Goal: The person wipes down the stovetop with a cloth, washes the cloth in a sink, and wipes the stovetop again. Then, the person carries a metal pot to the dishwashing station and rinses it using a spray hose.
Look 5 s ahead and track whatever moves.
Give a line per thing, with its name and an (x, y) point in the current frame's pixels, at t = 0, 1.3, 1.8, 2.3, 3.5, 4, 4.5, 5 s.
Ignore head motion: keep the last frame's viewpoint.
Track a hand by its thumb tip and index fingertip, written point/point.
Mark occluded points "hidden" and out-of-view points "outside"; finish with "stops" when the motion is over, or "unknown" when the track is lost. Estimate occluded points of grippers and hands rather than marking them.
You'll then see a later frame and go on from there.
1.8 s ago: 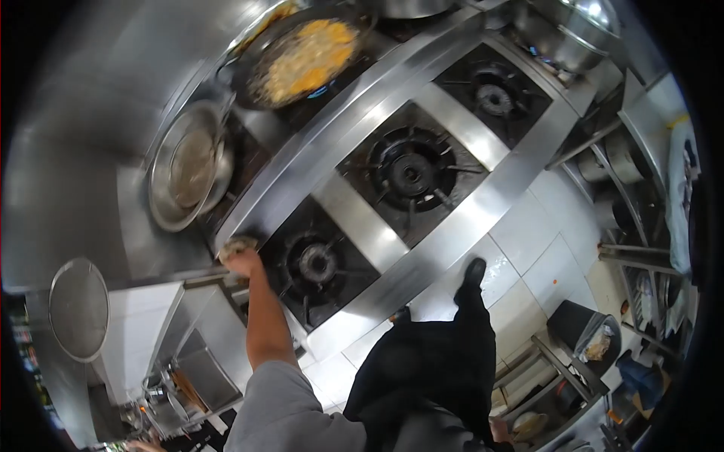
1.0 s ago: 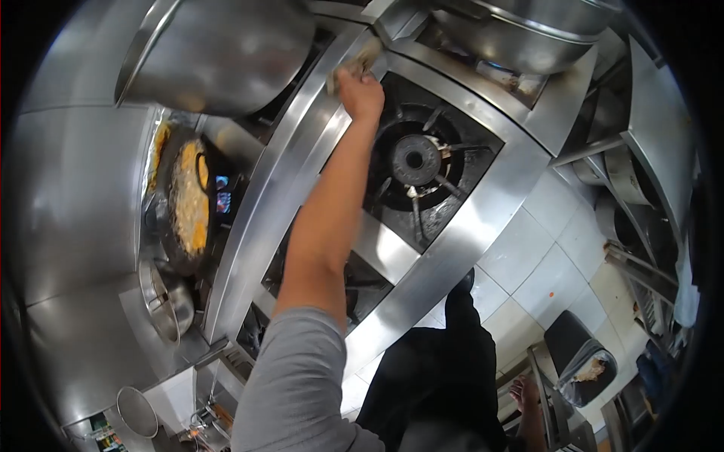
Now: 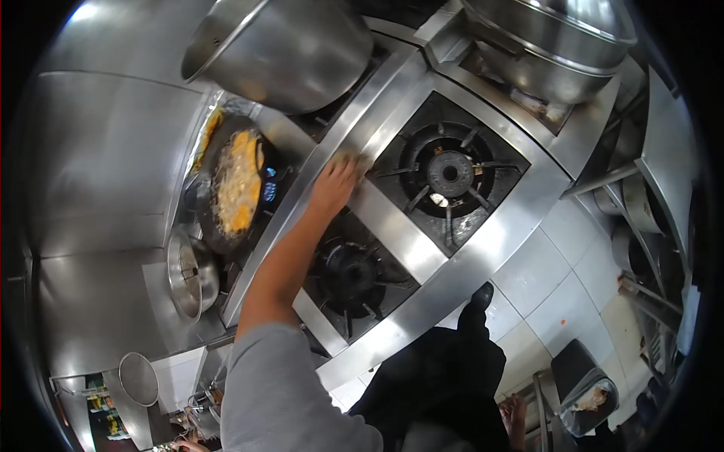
brown cleaning cloth: (352, 165) (323, 434) (237, 428) (220, 420) (227, 401) (219, 399) (220, 400) (223, 409)
left hand: (351, 181)/(354, 165) (321, 435)/(322, 429) (234, 421)/(238, 418) (205, 396)/(203, 393) (213, 398)/(217, 397) (213, 397)/(215, 398) (216, 399)/(217, 399) (207, 404)/(212, 403)
right hand: (516, 393)/(513, 392) (332, 429)/(334, 420) (230, 431)/(233, 429) (207, 413)/(208, 409) (219, 393)/(225, 393) (213, 394)/(218, 395) (217, 396)/(220, 397) (213, 400)/(219, 399)

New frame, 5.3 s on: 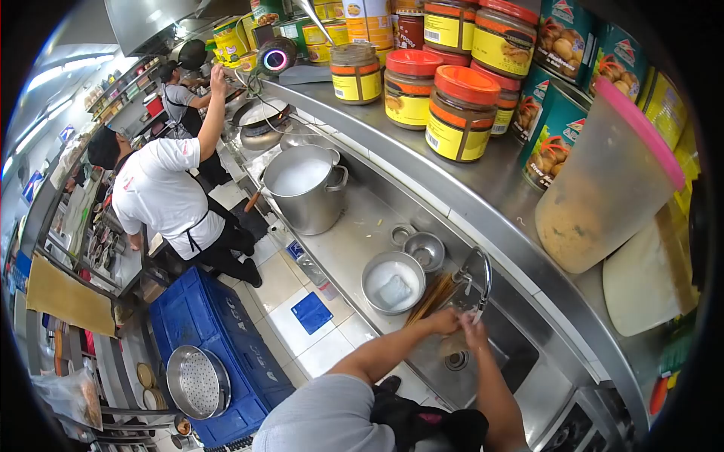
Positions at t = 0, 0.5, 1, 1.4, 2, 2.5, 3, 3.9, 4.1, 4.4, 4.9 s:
brown cleaning cloth: (457, 337) (457, 340) (469, 320) (474, 323) (465, 328) (463, 330) (473, 323) (475, 330) (466, 328) (456, 323) (461, 329)
left hand: (469, 316)/(464, 316) (469, 303)/(463, 306) (468, 301)/(461, 307) (468, 302)/(467, 307) (462, 313)/(461, 317) (469, 307)/(463, 308) (469, 314)/(462, 316) (476, 316)/(470, 316) (472, 308)/(465, 312) (447, 311)/(447, 315) (457, 328)/(462, 317)
right hand: (468, 310)/(461, 315) (477, 302)/(467, 310) (474, 298)/(467, 302) (477, 309)/(470, 309) (476, 311)/(470, 310) (471, 312)/(463, 309) (476, 310)/(468, 309) (476, 316)/(471, 313) (462, 326)/(466, 316) (463, 325)/(469, 313) (468, 337)/(470, 320)

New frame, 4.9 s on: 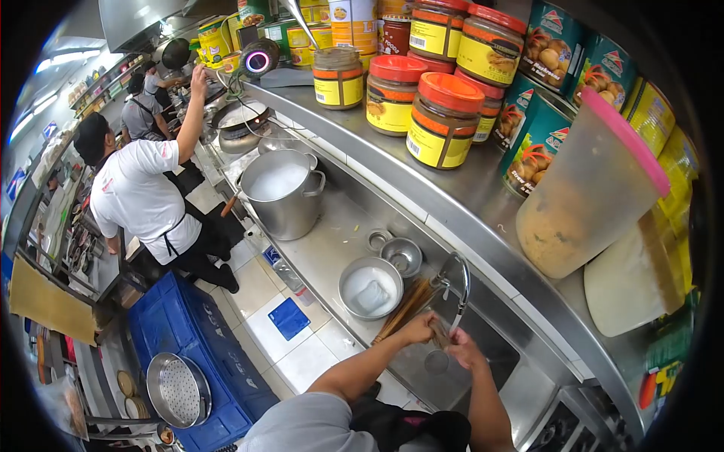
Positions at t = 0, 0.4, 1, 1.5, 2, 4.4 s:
brown cleaning cloth: (440, 333) (453, 362) hidden hidden hidden (472, 390)
left hand: (436, 333)/(441, 321) (447, 356)/(471, 343) (453, 355)/(455, 349) (453, 367)/(465, 356) (464, 373)/(467, 366) (450, 331)/(461, 324)
right hand: (448, 341)/(449, 325) (450, 350)/(449, 347) (462, 359)/(465, 351) (448, 371)/(447, 369) (460, 369)/(465, 359) (467, 383)/(467, 388)

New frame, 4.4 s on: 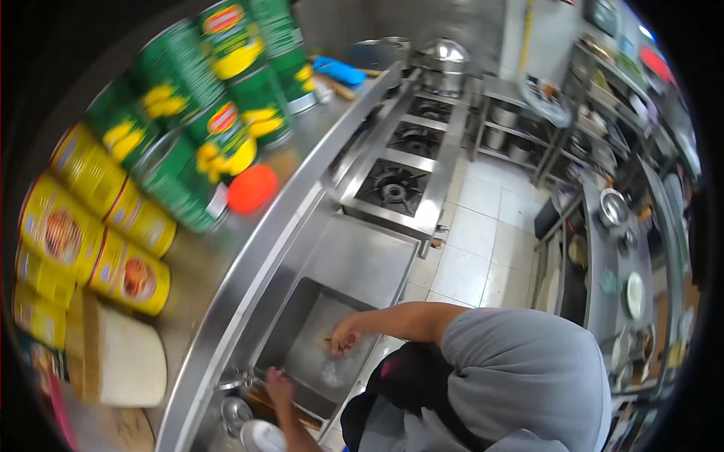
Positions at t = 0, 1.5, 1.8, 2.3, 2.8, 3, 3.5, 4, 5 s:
brown cleaning cloth: (335, 341) (523, 191) (542, 171) (547, 123) (531, 102) (529, 96) (511, 120) (444, 149) (393, 224)
left hand: (284, 373)/(276, 363) (503, 200)/(497, 196) (532, 165)/(531, 161) (543, 123)/(544, 123) (525, 99)/(528, 104) (528, 93)/(529, 96) (506, 115)/(503, 119) (452, 149)/(442, 145) (396, 224)/(389, 227)
right hand: (328, 351)/(333, 348) (535, 191)/(536, 197) (546, 158)/(544, 158) (549, 127)/(550, 126) (537, 105)/(535, 108) (538, 103)/(534, 99) (504, 126)/(497, 125) (505, 146)/(503, 149) (501, 159)/(503, 163)

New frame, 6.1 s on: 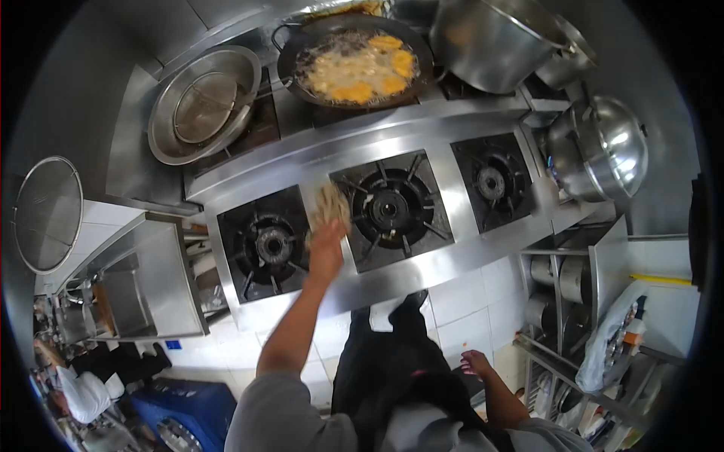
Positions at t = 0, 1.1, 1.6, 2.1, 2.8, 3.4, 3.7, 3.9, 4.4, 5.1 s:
brown cleaning cloth: (328, 214) (479, 212) (521, 255) hidden hidden hidden hidden hidden hidden hidden
two-handled metal pot: (562, 275) (562, 275) (562, 275) (552, 257) (542, 287) (543, 373) (548, 420) (549, 439) outside outside
left hand: (338, 239)/(343, 227) (477, 246)/(487, 227) (539, 285)/(538, 283) (543, 265)/(543, 267) (521, 282)/(525, 279) (543, 338)/(544, 341) (565, 385)/(563, 389) (567, 414)/(564, 417) outside outside
right hand: (464, 351)/(462, 352) (476, 372)/(470, 374) (487, 377)/(480, 377) (488, 378)/(490, 379) (486, 371)/(487, 372) (511, 397)/(503, 395) (521, 435)/(522, 429) outside outside outside

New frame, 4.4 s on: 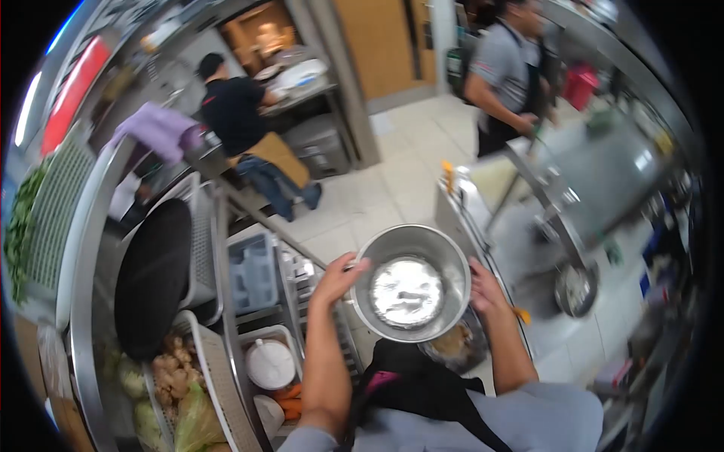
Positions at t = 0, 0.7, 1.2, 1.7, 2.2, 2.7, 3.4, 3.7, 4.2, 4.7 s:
two-handled metal pot: (411, 284) (317, 142) (267, 133) (212, 160) (189, 164) (175, 161) (174, 163) (176, 164) (175, 163) (164, 158)
left hand: (363, 259)/(361, 256) (294, 145)/(299, 158) (246, 145)/(252, 156) (196, 176)/(201, 186) (176, 160)/(176, 172) (176, 147)/(169, 152) (176, 146)/(172, 148) (179, 145)/(176, 147) (176, 145)/(173, 146) (154, 146)/(152, 148)
right hand: (470, 256)/(460, 264) (367, 137)/(365, 141) (301, 124)/(301, 126) (241, 149)/(241, 150) (218, 162)/(216, 161) (198, 168)/(198, 165) (197, 158)/(204, 159) (197, 159)/(200, 159) (198, 142)/(201, 140) (204, 149)/(206, 148)

